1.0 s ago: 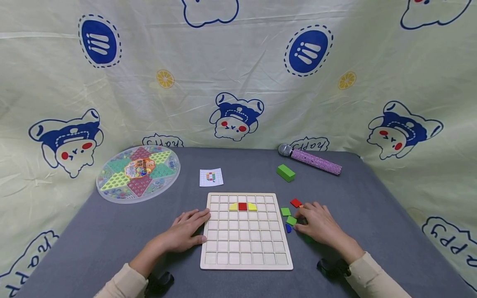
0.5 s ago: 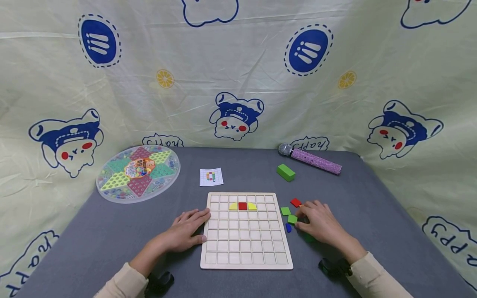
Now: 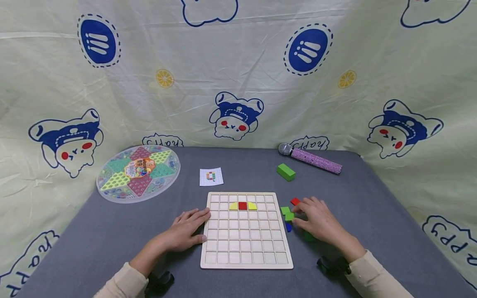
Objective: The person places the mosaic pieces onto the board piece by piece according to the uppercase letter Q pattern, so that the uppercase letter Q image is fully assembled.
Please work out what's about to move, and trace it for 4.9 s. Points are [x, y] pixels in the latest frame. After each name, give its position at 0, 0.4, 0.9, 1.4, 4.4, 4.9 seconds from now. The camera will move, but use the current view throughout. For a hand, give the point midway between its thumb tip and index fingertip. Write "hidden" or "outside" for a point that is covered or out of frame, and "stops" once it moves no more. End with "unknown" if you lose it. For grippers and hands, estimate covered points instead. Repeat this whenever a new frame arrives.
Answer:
light green square tile: [289, 217] [279, 215] [266, 213] [256, 213] stops
right hand: [299, 216] [289, 214] [278, 211] [266, 211] [287, 202] [292, 207]

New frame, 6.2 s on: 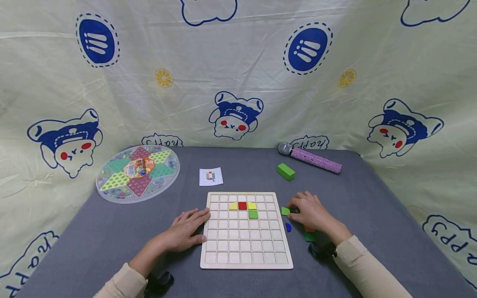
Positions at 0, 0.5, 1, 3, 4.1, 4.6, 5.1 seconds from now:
light green square tile: [285, 211] [286, 211] [286, 210] [257, 219] [253, 223] stops
right hand: [294, 211] [295, 211] [296, 210] [267, 219] [264, 223] [265, 220] [279, 213]

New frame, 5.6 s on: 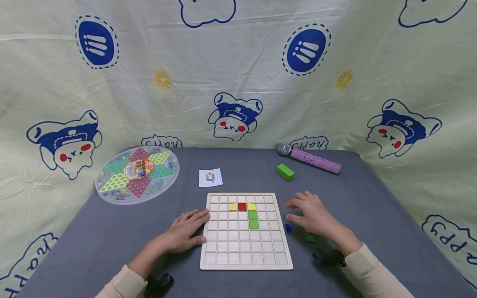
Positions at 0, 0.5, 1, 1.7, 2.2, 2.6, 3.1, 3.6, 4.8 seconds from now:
orange square tile: hidden hidden [308, 228] [309, 228] [308, 228] [307, 227] [303, 225] [289, 222] [254, 214]
right hand: [293, 212] [308, 220] [315, 226] [316, 227] [317, 228] [316, 228] [311, 225] [298, 222] [264, 214]

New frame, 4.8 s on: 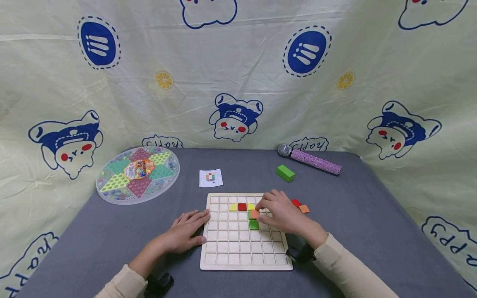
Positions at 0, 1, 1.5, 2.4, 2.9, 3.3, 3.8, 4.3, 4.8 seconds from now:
orange square tile: [254, 214] [236, 213] stops
right hand: [264, 214] [246, 213] [243, 215] [243, 215] [247, 213] [258, 211] [276, 210] [291, 208] [301, 206]

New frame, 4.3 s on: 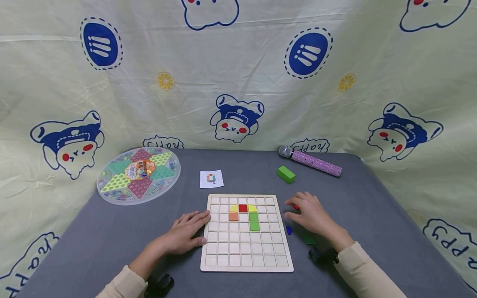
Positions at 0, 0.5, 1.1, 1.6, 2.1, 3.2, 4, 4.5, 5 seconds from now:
orange square tile: [305, 210] [305, 210] [304, 210] [305, 212] [305, 213] [285, 214] [263, 216] [245, 220] [236, 223]
right hand: [292, 209] [302, 208] [309, 209] [311, 212] [314, 214] [294, 214] [273, 216] [256, 220] [246, 223]

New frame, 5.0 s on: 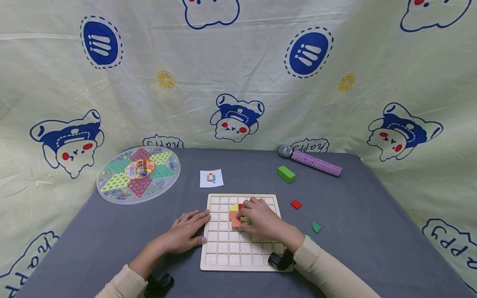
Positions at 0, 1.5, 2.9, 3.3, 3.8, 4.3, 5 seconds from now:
right hand: [246, 222] [246, 221] [295, 208] [306, 208] [317, 215] [322, 224] [321, 227]

